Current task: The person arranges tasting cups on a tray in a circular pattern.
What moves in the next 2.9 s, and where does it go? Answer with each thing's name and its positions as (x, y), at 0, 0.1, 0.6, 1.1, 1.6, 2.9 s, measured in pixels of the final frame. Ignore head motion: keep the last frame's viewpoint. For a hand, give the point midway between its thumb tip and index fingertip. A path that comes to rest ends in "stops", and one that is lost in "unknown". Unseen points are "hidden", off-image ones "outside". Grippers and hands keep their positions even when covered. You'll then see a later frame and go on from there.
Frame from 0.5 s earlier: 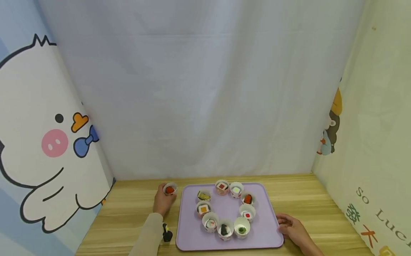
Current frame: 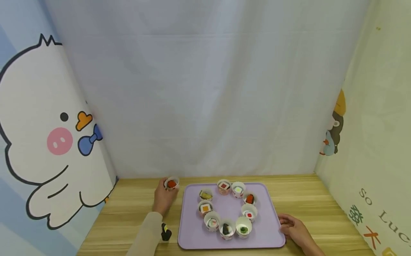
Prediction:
white paper tasting cup with red-topped sushi: (171, 184) (172, 183) (176, 179) (186, 176) (199, 175) (210, 182)
left hand: (173, 180) (173, 178) (177, 175) (187, 172) (199, 171) (209, 178)

